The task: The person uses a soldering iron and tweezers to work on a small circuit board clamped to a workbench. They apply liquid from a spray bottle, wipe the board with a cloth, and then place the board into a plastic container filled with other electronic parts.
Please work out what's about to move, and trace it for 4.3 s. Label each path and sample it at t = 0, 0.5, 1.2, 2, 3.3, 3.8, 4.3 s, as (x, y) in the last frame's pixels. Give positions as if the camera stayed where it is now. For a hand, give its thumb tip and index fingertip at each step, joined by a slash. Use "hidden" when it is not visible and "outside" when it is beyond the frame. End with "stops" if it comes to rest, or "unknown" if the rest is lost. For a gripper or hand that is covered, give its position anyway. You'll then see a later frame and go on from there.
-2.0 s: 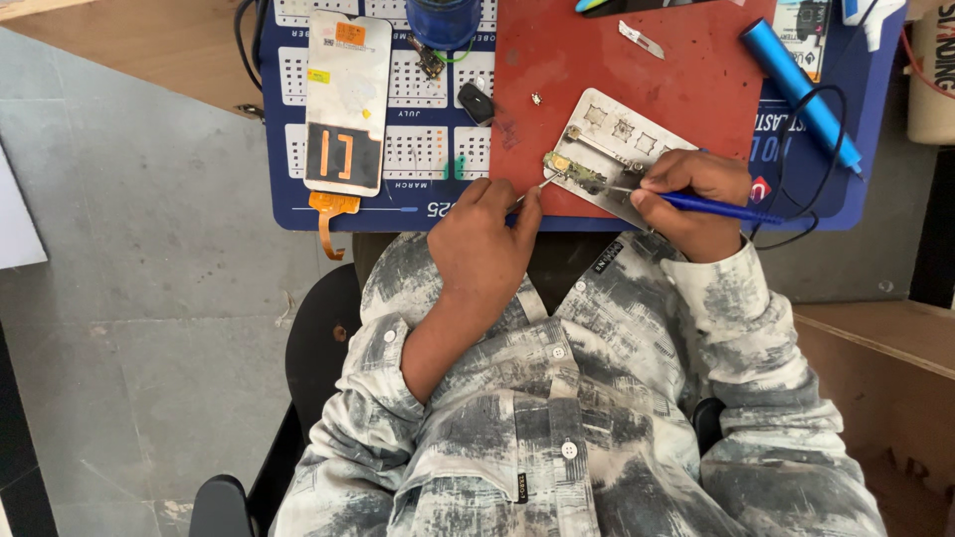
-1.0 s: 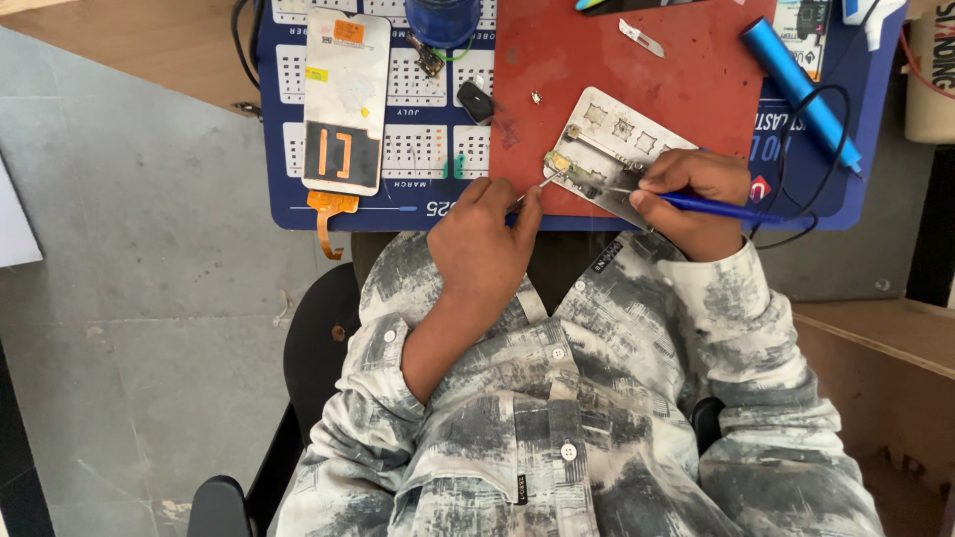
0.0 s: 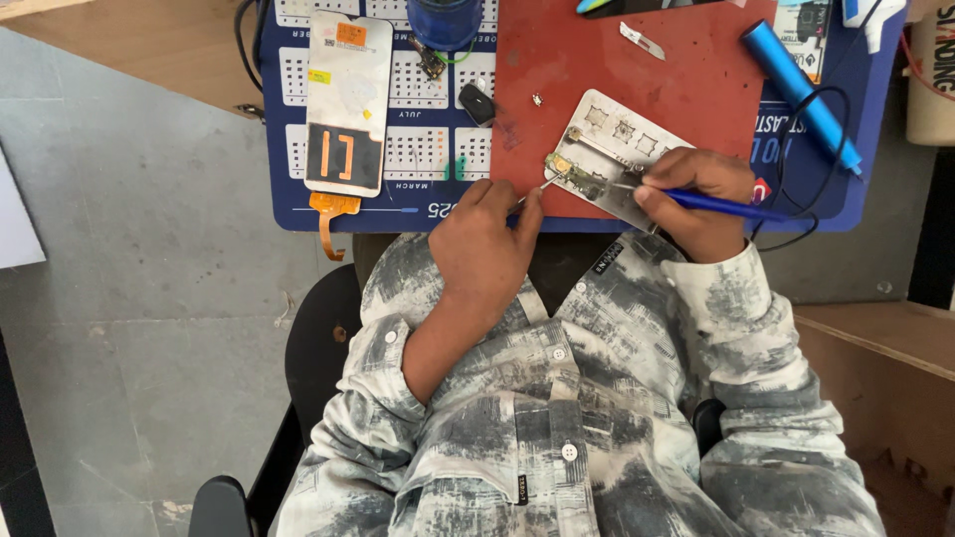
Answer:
metal tweezers: (525, 195) (526, 197) (524, 197) (525, 197) (520, 180) (521, 164) (525, 163)
left hand: (536, 189)/(514, 209) (533, 190)/(513, 211) (532, 191)/(511, 211) (532, 190)/(510, 212) (535, 183)/(511, 180) (532, 172)/(509, 165) (533, 169)/(515, 163)

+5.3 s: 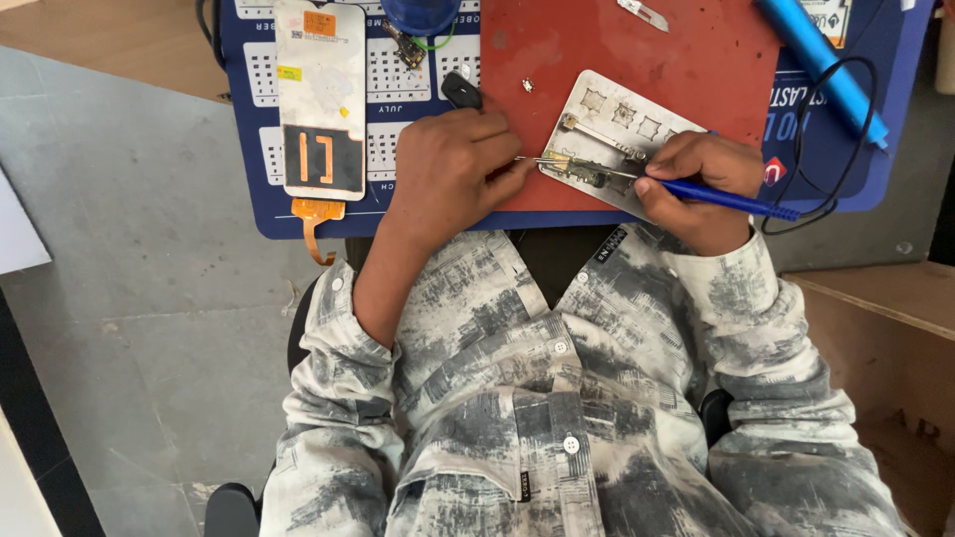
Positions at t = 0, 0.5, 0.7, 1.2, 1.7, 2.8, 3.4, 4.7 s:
blue soldering iron: (704, 194) (702, 195) (707, 194) (704, 193) (703, 193) (701, 192) (702, 188) outside
left hand: (526, 163)/(503, 161) (527, 163)/(502, 164) (527, 165)/(499, 164) (530, 166)/(500, 159) (529, 164)/(511, 160) (535, 154)/(517, 158) (534, 151)/(520, 154) (512, 156)/(484, 160)
right hand: (640, 177)/(666, 179) (639, 181)/(665, 180) (643, 178)/(667, 178) (641, 180)/(665, 180) (641, 180)/(665, 180) (638, 178)/(662, 178) (640, 176)/(661, 177) outside

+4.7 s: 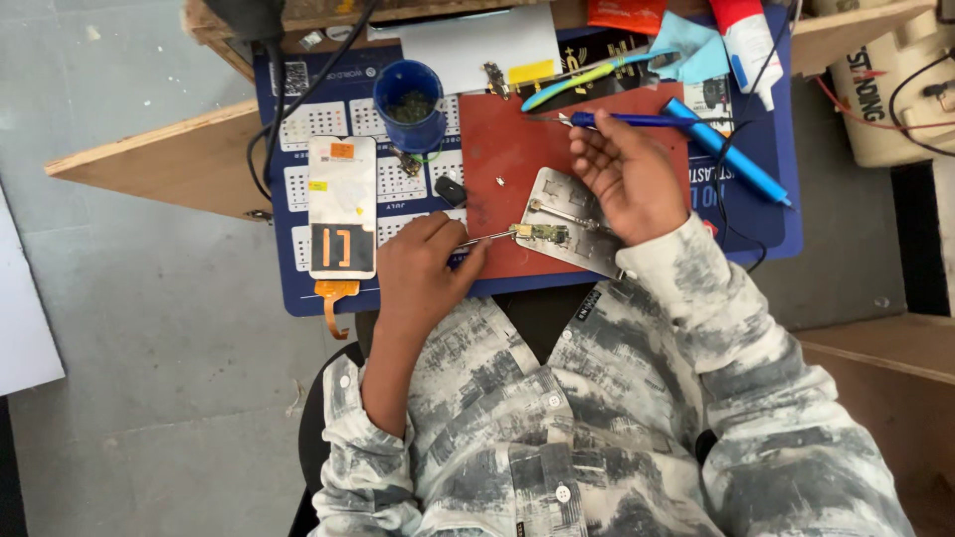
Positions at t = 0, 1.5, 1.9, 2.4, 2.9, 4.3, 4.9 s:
blue soldering iron: (615, 119) (543, 120) stops
clear spray bottle: hidden outside (744, 236) (591, 340) (577, 342) stops
right hand: (610, 117)/(592, 123) (701, 148)/(722, 82) (682, 327)/(692, 225) (564, 316)/(580, 253) (557, 317)/(579, 253) (548, 334)/(575, 263) (550, 329)/(581, 261)

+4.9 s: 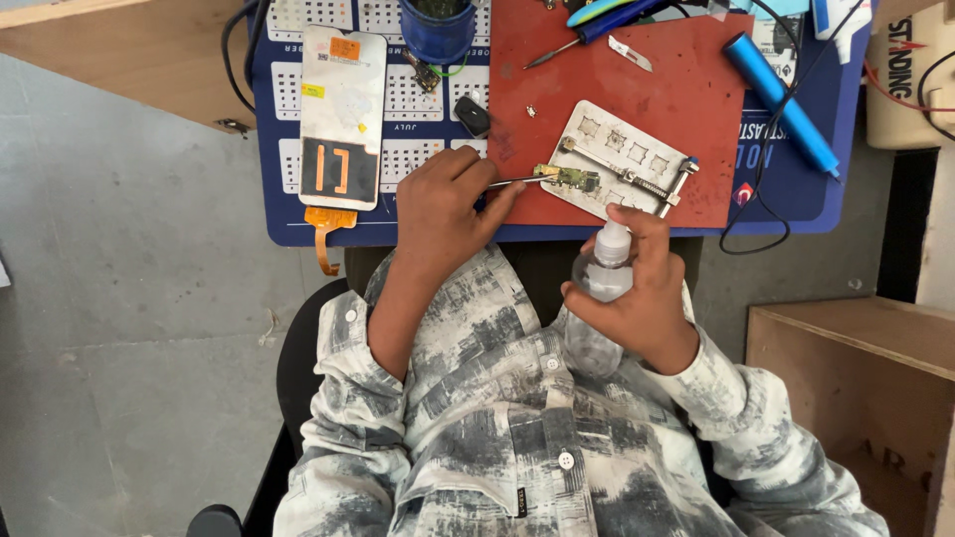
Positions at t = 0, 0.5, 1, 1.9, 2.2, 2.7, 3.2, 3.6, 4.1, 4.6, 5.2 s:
metal tweezers: (504, 183) (502, 187) (499, 185) (495, 154) (493, 162) (494, 162) (522, 205) (528, 225) (529, 227) (526, 230) (478, 180)
clear spray bottle: (600, 304) (599, 300) (868, 107) (806, 58) (806, 58) (799, 59) (616, 290) (617, 316) (622, 330) (618, 332) (886, 76)
left hand: (520, 187)/(487, 189) (520, 189)/(487, 192) (514, 180)/(482, 185) (491, 156)/(477, 159) (496, 160)/(478, 163) (497, 162)/(481, 164) (524, 207)/(504, 202) (528, 226)/(508, 217) (528, 230)/(508, 221) (528, 233)/(508, 223) (480, 179)/(464, 180)
right hand: (567, 282)/(615, 209) (567, 280)/(615, 197) (815, 107)/outside (873, 61)/outside (915, 81)/outside (737, 73)/outside (584, 280)/(615, 185) (594, 305)/(611, 197) (606, 325)/(609, 206) (599, 325)/(607, 211) (806, 98)/outside

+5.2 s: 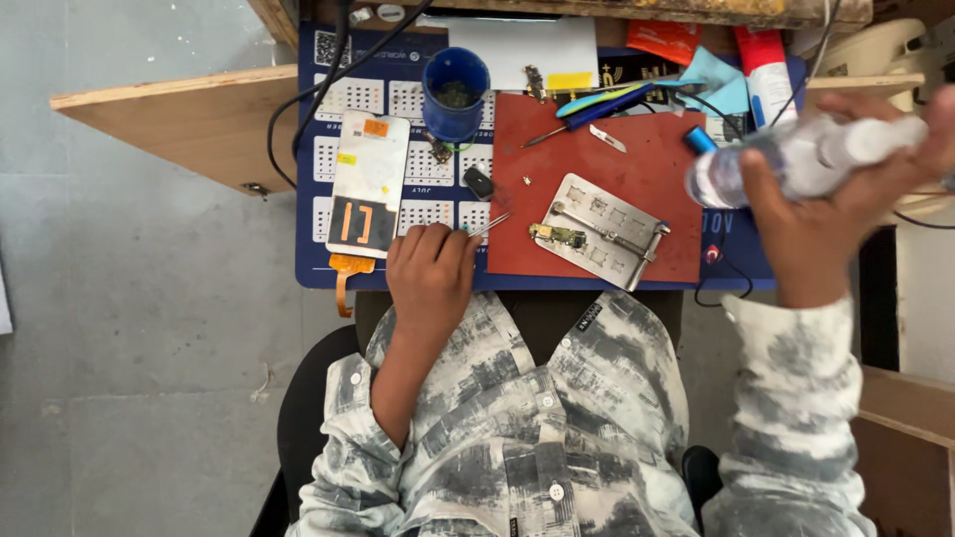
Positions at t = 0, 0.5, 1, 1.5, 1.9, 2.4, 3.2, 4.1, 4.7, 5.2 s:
metal tweezers: (477, 233) (471, 225) (476, 214) (453, 246) stops
small green circuit board: (558, 234) (558, 234) (558, 234) (544, 242) (533, 249) (541, 256) (555, 269) (560, 273) (564, 276) (582, 274)
clear spray bottle: (791, 161) (725, 144) stops
light blue cloth: (712, 82) (712, 82) (798, 50) (556, 233) (553, 228) (564, 255) (636, 244) (564, 292) (667, 247) (597, 266)
left hand: (478, 235)/(465, 236) (478, 226)/(460, 224) (479, 229)/(464, 214) (518, 268)/(536, 241) (528, 267)/(523, 251) (541, 285)/(538, 273) (532, 278)/(521, 277) (546, 302)/(545, 293) (542, 307)/(542, 302) (561, 314)/(565, 305)
right hand: (742, 177)/(877, 126) (840, 50)/(813, 50) (851, 77)/(861, 65) (575, 279)/(572, 251) (563, 284)/(545, 244) (569, 286)/(558, 269) (663, 243)/(662, 236) (566, 300)/(573, 290) (654, 255)/(650, 246) (604, 280)/(585, 276)

